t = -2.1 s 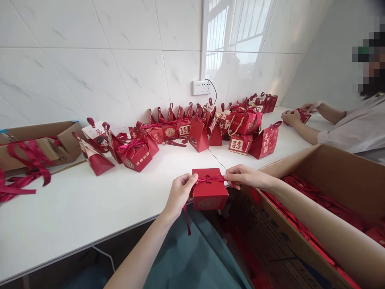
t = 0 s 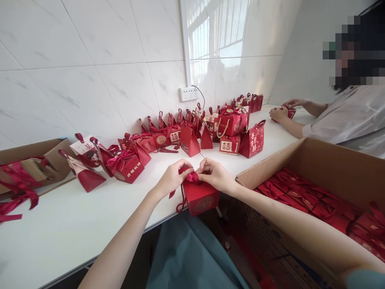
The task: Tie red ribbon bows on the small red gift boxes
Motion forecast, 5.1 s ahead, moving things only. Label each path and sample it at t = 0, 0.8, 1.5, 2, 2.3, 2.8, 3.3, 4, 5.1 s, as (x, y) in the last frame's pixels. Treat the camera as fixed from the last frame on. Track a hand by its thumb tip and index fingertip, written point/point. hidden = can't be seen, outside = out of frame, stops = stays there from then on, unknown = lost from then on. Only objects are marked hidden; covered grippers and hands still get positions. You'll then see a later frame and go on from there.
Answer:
left hand: (193, 168)/(193, 170) (200, 179)/(201, 182) (196, 172)/(200, 183) (187, 172)/(190, 178) (190, 185)/(193, 187) (193, 186)/(195, 183) (192, 185)/(194, 179) (187, 182)/(191, 187) (187, 183)/(188, 188)
right hand: (194, 176)/(202, 170) (200, 176)/(200, 175) (202, 181)/(200, 182) (209, 173)/(209, 179) (216, 177)/(212, 182) (212, 175)/(223, 189) (209, 188)/(216, 191) (207, 184)/(215, 189) (205, 179)/(213, 186)

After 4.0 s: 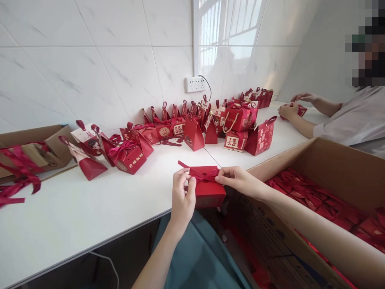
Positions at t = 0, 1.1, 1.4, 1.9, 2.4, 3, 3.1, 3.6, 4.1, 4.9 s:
left hand: (191, 177)/(195, 182) (191, 177)/(192, 182) (193, 174)/(193, 180) (182, 174)/(186, 180) (188, 179)/(185, 188) (188, 178)/(196, 178) (190, 181)/(206, 179) (188, 188)/(206, 183) (189, 186)/(207, 180) (189, 178)/(201, 168)
right hand: (213, 180)/(219, 185) (211, 174)/(217, 182) (209, 179)/(215, 184) (210, 176)/(218, 182) (212, 177)/(219, 181) (208, 168)/(213, 172) (205, 166)/(211, 172) (195, 152)/(195, 153) (187, 161)/(192, 164) (210, 178)/(221, 188)

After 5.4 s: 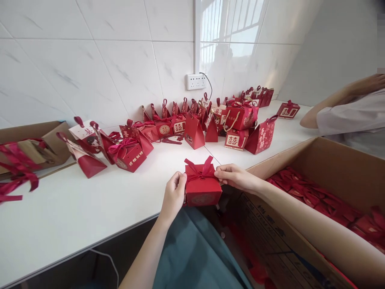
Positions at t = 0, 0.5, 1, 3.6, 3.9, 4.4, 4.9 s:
red gift box with red cord handles: (203, 185) (204, 184) (215, 161) hidden (180, 177) (183, 180) (190, 177)
left hand: (185, 172)/(180, 186) (185, 178)/(186, 180) (176, 180)/(178, 179) unknown
right hand: (214, 174)/(222, 181) (222, 199)/(216, 165) (232, 150)/(217, 158) (201, 169)/(200, 158) (213, 153)/(209, 150) (180, 175)/(176, 173) (197, 194)/(198, 195)

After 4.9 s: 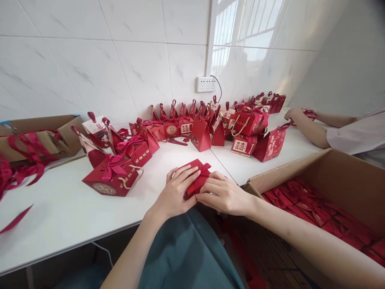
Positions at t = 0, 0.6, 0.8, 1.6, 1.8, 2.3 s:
red gift box with red cord handles: (195, 180) (200, 182) (200, 182) (201, 183) (203, 179) (241, 181)
left hand: (196, 192)/(201, 173) (198, 191)/(211, 184) (194, 194)/(210, 192) (188, 174)/(185, 183) (202, 192)/(201, 198) (205, 181)/(201, 193)
right hand: (202, 198)/(202, 199) (206, 165)/(212, 174) (206, 163)/(212, 172) (208, 197)/(202, 158) (208, 194)/(207, 158) (248, 196)/(254, 163)

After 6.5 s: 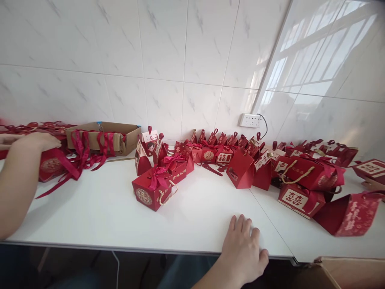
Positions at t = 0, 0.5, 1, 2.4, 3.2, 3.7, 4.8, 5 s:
red gift box with gold rope handles: (153, 189) (154, 186) (187, 200) (215, 222) (217, 222) (215, 224) (228, 238) (229, 237)
left hand: (271, 252)/(258, 231) (162, 185)/(138, 172) (190, 209)/(171, 181) (199, 216)/(190, 233) (151, 203)/(144, 214) (220, 215)/(222, 205) (232, 225)/(232, 228) (229, 221)/(230, 228)

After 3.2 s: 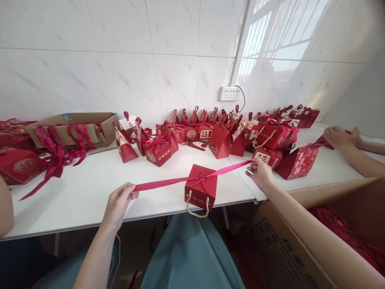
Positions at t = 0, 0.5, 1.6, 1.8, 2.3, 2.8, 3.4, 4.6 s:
red gift box with gold rope handles: (201, 189) (199, 190) (210, 198) (210, 197) (210, 196) (209, 197) (207, 192) (205, 194)
left hand: (135, 184)/(131, 194) (196, 182)/(198, 174) (206, 187)/(206, 189) (204, 185)/(205, 189) (203, 183)/(205, 184) (204, 183)/(207, 184) (199, 173)/(202, 173) (185, 159)/(184, 161)
right hand: (251, 156)/(256, 163) (209, 180)/(209, 177) (213, 186)/(212, 188) (216, 184)/(215, 186) (217, 182)/(217, 184) (211, 189)/(214, 189) (232, 168)/(231, 172) (253, 150)/(250, 152)

